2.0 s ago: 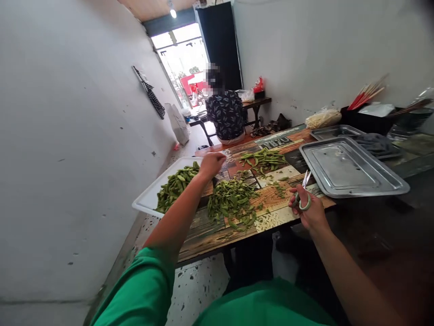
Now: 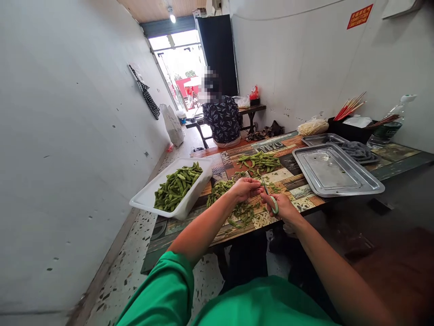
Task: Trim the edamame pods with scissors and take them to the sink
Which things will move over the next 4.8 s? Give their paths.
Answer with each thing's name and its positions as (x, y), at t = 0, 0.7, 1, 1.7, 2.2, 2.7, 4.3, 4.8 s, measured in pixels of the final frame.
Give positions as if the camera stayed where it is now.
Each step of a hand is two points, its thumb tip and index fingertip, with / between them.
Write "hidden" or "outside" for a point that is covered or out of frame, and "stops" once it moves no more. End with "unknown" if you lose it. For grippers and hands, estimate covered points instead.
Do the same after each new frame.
scissors with pale green handles: (269, 197) (281, 194) (281, 194) (271, 197) (269, 202) (270, 200) (283, 195) (284, 195)
small pile of edamame pods: (260, 161) (260, 161) (260, 161) (260, 161) (260, 161) (260, 161) (263, 168) (266, 178)
left hand: (264, 184)/(260, 184) (255, 170)/(261, 173) (258, 172)/(261, 173) (258, 179)/(256, 182) (261, 186)/(256, 187) (255, 181)/(254, 180) (280, 162)/(278, 160) (250, 158)/(249, 155)
right hand: (257, 194)/(263, 203) (274, 188)/(273, 197) (272, 188)/(273, 197) (258, 194)/(266, 203) (257, 199)/(268, 209) (256, 195)/(262, 203) (277, 188)/(275, 200) (277, 190)/(275, 198)

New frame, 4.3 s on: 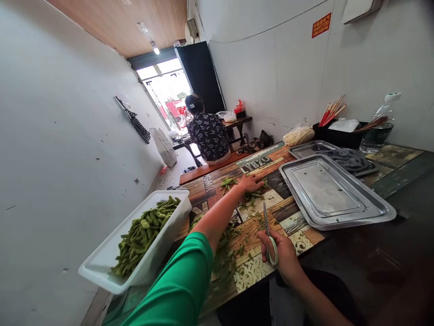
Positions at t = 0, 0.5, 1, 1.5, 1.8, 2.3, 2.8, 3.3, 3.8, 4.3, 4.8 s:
scissors with pale green handles: (269, 237) (270, 238) (268, 236) (252, 252) (244, 255) (245, 254) (242, 254) (244, 251) (254, 244) (249, 248) (247, 253)
small pile of edamame pods: (250, 190) (255, 202) (258, 203) (250, 210) stops
green edamame pod: hidden hidden hidden (233, 226) (229, 234) (228, 227) (227, 231) hidden hidden hidden hidden
green edamame pod: hidden hidden hidden hidden hidden hidden hidden hidden hidden (236, 222) (232, 231)
left hand: (266, 183)/(264, 180) (233, 181)/(233, 177) (248, 193)/(251, 190) (237, 226)/(236, 229) (234, 235)/(233, 236) (227, 218)/(222, 224) (225, 223)/(216, 229) (184, 215)/(182, 215) (233, 211)/(233, 209) (237, 223)/(238, 223) (234, 235)/(234, 233)
right hand: (258, 231)/(261, 244) (258, 234)/(260, 241) (255, 234)/(259, 241) (233, 255)/(249, 258) (226, 255)/(242, 264) (229, 251)/(239, 259) (225, 253)/(238, 262) (228, 251)/(239, 258) (241, 235)/(247, 246) (232, 246)/(246, 255) (229, 257)/(243, 257)

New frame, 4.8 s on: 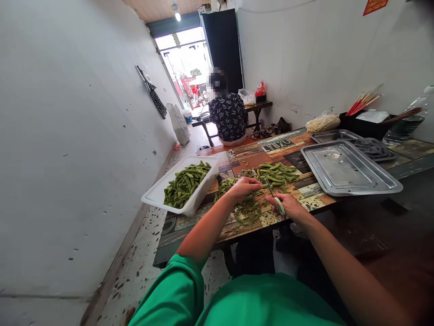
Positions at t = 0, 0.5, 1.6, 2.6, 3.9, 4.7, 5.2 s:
scissors with pale green handles: (275, 199) (276, 199) (293, 193) (290, 202) (275, 199) (293, 193) (295, 198)
green edamame pod: (262, 186) (256, 178) hidden hidden hidden hidden hidden
left hand: (266, 187)/(262, 188) (264, 180)/(256, 185) (209, 164)/(209, 157) (276, 187)/(276, 186) (263, 182)/(258, 182) (237, 169)/(240, 170) (274, 177)/(274, 178)
right hand: (263, 198)/(270, 204) (264, 198)/(269, 203) (283, 188)/(284, 195) (278, 197)/(284, 206) (263, 194)/(267, 203) (286, 186)/(281, 194) (285, 191)/(285, 202)

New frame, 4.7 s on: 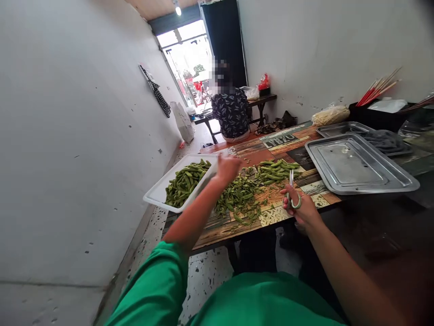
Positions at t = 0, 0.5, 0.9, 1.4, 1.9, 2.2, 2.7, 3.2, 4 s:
scissors with pale green handles: (292, 193) (294, 198) (281, 198) (276, 197) (273, 201) (270, 200) (261, 198) (284, 195) (294, 198)
green edamame pod: hidden (274, 172) (267, 182) (262, 185) (258, 181) (259, 183) (254, 185) hidden hidden
left hand: (235, 167)/(239, 168) (274, 175)/(274, 176) (268, 184)/(265, 187) (263, 185)/(261, 188) (260, 176)/(251, 177) (261, 179)/(250, 181) (256, 181)/(248, 184) (212, 160)/(213, 156) (274, 177)/(274, 179)
right hand: (285, 185)/(281, 193) (284, 191)/(284, 201) (267, 192)/(273, 201) (261, 193)/(268, 200) (261, 194)/(265, 203) (257, 192)/(261, 202) (251, 192)/(256, 202) (277, 188)/(276, 196) (284, 191)/(286, 200)

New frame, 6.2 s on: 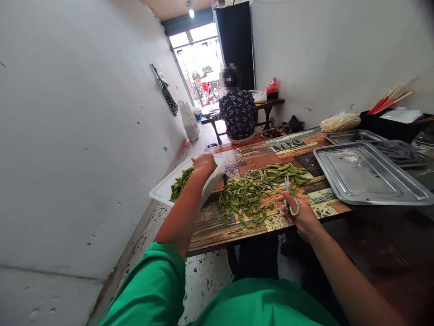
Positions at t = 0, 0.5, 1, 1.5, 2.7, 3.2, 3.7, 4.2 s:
scissors with pale green handles: (289, 198) (306, 200) (294, 199) (288, 203) (278, 204) (308, 196) (304, 201) (286, 205)
green edamame pod: hidden hidden (284, 183) (273, 186) (266, 185) hidden hidden hidden
green edamame pod: hidden hidden hidden hidden hidden hidden (289, 179) (275, 190)
left hand: (213, 163)/(215, 159) (286, 172)/(283, 171) (287, 185)/(284, 186) (276, 189)/(273, 185) (264, 181)/(262, 182) (279, 175)/(283, 175) (289, 179)/(288, 183) (282, 192)/(274, 196)
right hand: (282, 190)/(281, 200) (301, 191)/(294, 200) (283, 192)/(284, 202) (275, 198)/(281, 208) (266, 197)/(272, 209) (303, 186)/(296, 196) (292, 194)/(296, 203) (274, 200)/(280, 213)

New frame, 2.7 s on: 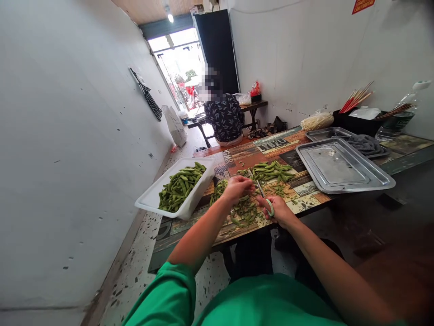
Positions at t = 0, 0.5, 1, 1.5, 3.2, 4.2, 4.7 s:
scissors with pale green handles: (265, 200) (291, 190) (288, 195) (273, 201) (277, 196) (271, 196) (265, 200)
green edamame pod: hidden hidden (274, 176) (262, 187) hidden hidden hidden
left hand: (251, 179)/(249, 181) (265, 173)/(268, 173) (274, 176)/(273, 180) (268, 188)/(262, 193) (192, 167)/(194, 165) (261, 184)/(260, 185) (257, 190)/(257, 191)
right hand: (253, 195)/(260, 206) (286, 181)/(281, 191) (277, 189)/(282, 198) (261, 197)/(268, 208) (270, 189)/(269, 198) (258, 195)/(266, 203) (253, 201)/(263, 207)

